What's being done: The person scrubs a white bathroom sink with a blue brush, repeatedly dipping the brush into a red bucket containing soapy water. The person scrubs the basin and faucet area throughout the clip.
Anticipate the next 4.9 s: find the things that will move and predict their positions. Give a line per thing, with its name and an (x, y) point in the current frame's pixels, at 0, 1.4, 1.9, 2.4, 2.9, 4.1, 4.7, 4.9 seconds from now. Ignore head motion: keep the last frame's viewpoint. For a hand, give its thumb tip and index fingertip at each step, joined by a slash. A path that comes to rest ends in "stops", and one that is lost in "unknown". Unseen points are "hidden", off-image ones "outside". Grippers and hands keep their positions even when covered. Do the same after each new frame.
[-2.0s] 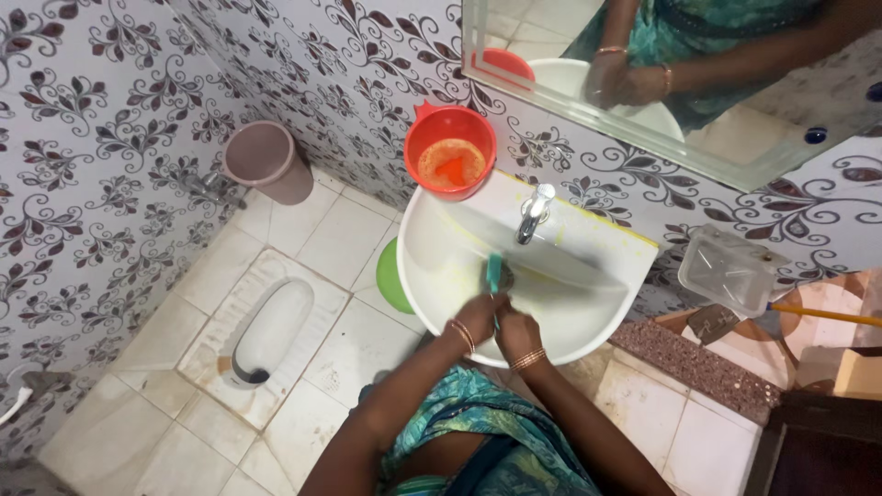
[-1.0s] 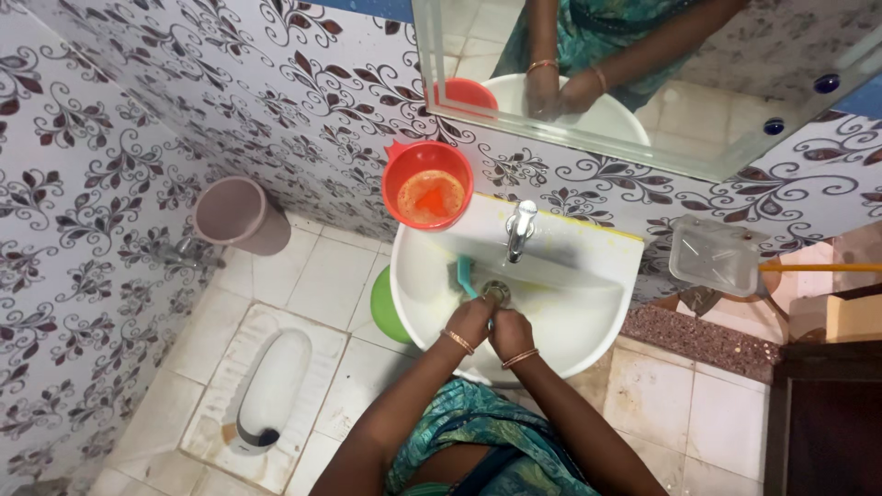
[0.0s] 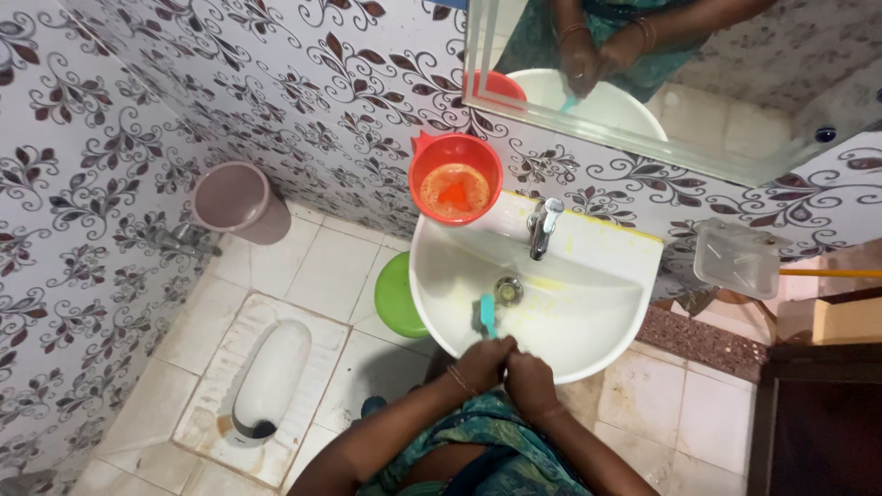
turquoise long-handled scrub brush: (492, 332) (477, 298) (467, 310) (484, 336) (470, 327) (470, 319) (489, 318) (498, 339)
left hand: (505, 364)/(511, 350) (493, 327)/(499, 316) (501, 341)/(501, 332) (516, 363)/(519, 354) (509, 356)/(509, 350) (522, 343)/(522, 339) (507, 351)/(510, 337) (520, 376)/(525, 359)
right hand: (508, 372)/(507, 373) (499, 338)/(499, 337) (506, 349)/(511, 349) (531, 374)/(530, 372) (511, 366)/(516, 367) (521, 350)/(522, 346) (518, 360)/(510, 361) (538, 382)/(531, 381)

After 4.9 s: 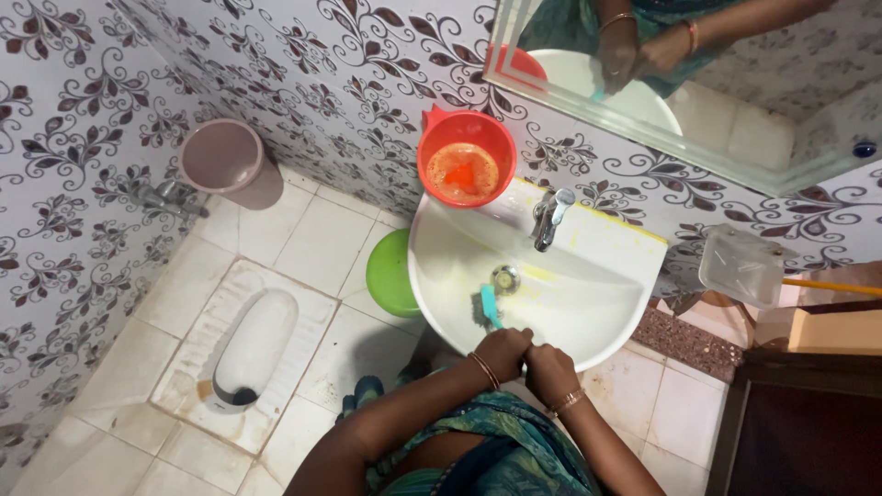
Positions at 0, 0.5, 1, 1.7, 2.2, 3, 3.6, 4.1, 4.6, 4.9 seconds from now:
turquoise long-handled scrub brush: (496, 322) (525, 311) (527, 298) (581, 316) (589, 316) (611, 307) (569, 293) (581, 281) (606, 283) (524, 254)
left hand: (515, 361)/(521, 344) (550, 347)/(545, 340) (538, 326)/(542, 316) (568, 334)/(578, 330) (573, 324)/(583, 324) (613, 343)/(620, 316) (598, 337)/(582, 286) (618, 343)/(597, 286) (632, 355)/(625, 291) (560, 311)/(540, 259)
right hand: (531, 368)/(524, 366) (543, 356)/(541, 361) (531, 333)/(529, 335) (542, 344)/(543, 346) (549, 329)/(554, 327) (606, 327)/(615, 317) (597, 337)/(593, 295) (625, 312)/(614, 295) (661, 318)/(643, 299) (570, 280)/(555, 263)

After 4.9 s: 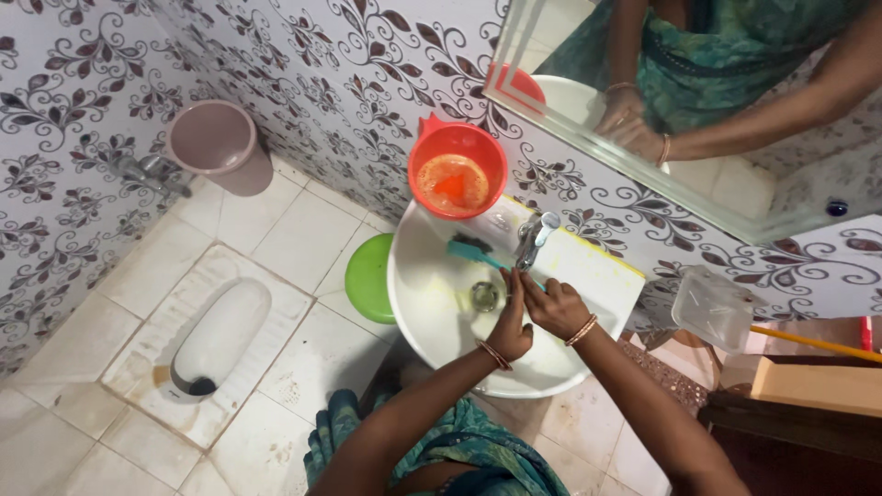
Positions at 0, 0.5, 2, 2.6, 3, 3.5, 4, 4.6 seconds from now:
turquoise long-handled scrub brush: (496, 265) (496, 281) (502, 265) (503, 276) (548, 299) (473, 263) (594, 330) (612, 328)
left hand: (525, 324)/(511, 271) (510, 362)/(507, 298) (549, 381)/(520, 296) (546, 329)/(538, 297) (596, 375)/(573, 309) (514, 304)/(498, 269) (645, 416)/(632, 340) (666, 429)/(641, 341)
right hand: (537, 295)/(525, 276) (543, 330)/(525, 307) (566, 319)/(541, 298) (535, 321)/(527, 305) (586, 338)/(571, 318) (495, 294)/(488, 281) (633, 369)/(620, 352) (661, 375)/(649, 354)

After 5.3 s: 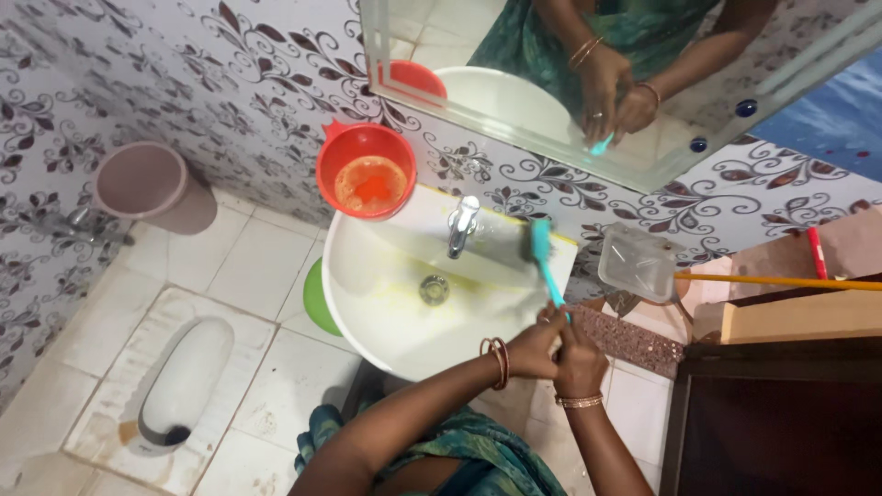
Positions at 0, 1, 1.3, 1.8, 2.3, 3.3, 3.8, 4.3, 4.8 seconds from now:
turquoise long-handled scrub brush: (550, 281) (570, 294) (552, 312) (512, 304) (513, 303) (492, 348) (439, 350) (437, 342) (453, 343)
left hand: (569, 374)/(561, 296) (593, 409)/(581, 323) (591, 433)/(569, 343) (570, 406)/(527, 326) (561, 363)/(526, 302) (537, 329)/(519, 337) (501, 338)/(470, 343) (496, 344)/(457, 349) (514, 364)/(499, 347)
right hand: (559, 339)/(558, 313) (575, 361)/(579, 328) (579, 389)/(569, 357) (546, 357)/(535, 336) (540, 329)/(535, 316) (523, 329)/(520, 323) (473, 346)/(474, 335) (467, 345)/(467, 341) (497, 353)/(487, 348)

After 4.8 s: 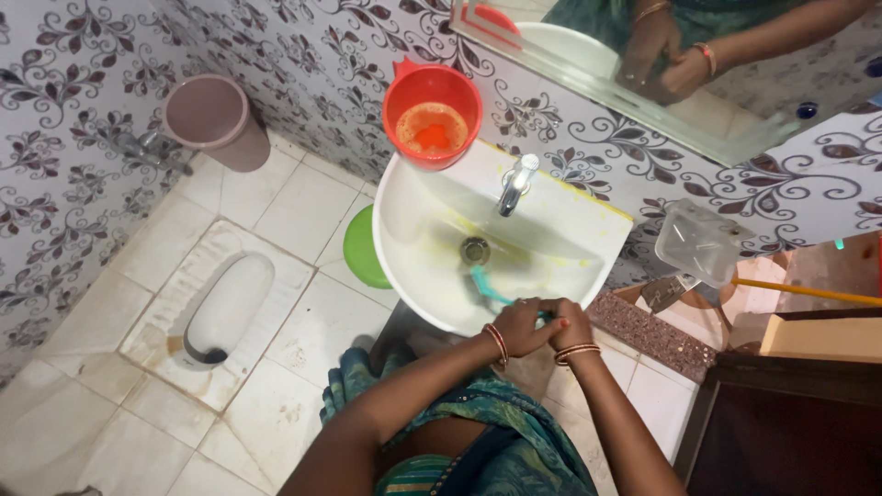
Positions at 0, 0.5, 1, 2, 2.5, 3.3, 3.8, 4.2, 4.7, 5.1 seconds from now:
turquoise long-handled scrub brush: (504, 300) (449, 277) (456, 293) (425, 230) (440, 279) (449, 246) (421, 259) (433, 235) (424, 233) (496, 274)
left hand: (568, 326)/(550, 311) (528, 298)/(490, 277) (532, 322)/(504, 280) (480, 274)/(458, 244) (493, 313)/(475, 295) (480, 287)/(468, 269) (491, 301)/(463, 285) (476, 282)/(455, 250) (464, 270)/(444, 265) (507, 305)/(492, 299)
right hand: (546, 318)/(536, 312) (500, 297)/(490, 284) (517, 306)/(506, 294) (451, 268)/(449, 259) (481, 305)/(473, 295) (466, 282)/(470, 270) (454, 307)/(457, 294) (454, 263)/(447, 252) (435, 258)/(435, 247) (464, 288)/(463, 284)

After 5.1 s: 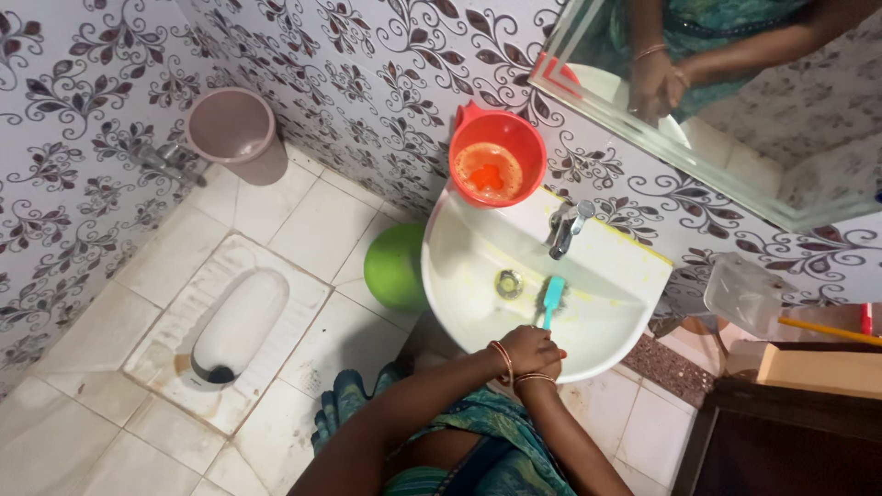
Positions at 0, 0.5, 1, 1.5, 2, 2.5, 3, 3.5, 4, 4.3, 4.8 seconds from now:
turquoise long-handled scrub brush: (547, 320) (495, 311) (504, 283) (510, 305) (515, 324) (508, 312) (502, 285) (500, 277) (477, 280) (483, 283) (478, 275)
left hand: (564, 355)/(541, 344) (533, 329)/(533, 331) (512, 312)/(518, 295) (520, 331)/(526, 317) (528, 356)/(533, 342) (531, 342)/(531, 326) (521, 317)/(526, 297) (508, 303)/(516, 290) (489, 309)/(498, 299) (501, 311)/(513, 302) (502, 301)/(509, 293)
right hand: (512, 331)/(507, 326) (533, 340)/(531, 337) (514, 313)/(515, 306) (514, 332)/(514, 333) (527, 358)/(527, 355) (529, 348)/(528, 346) (525, 323)/(522, 319) (514, 315)/(512, 304) (497, 322)/(495, 314) (510, 323)/(508, 320) (501, 316)/(502, 303)

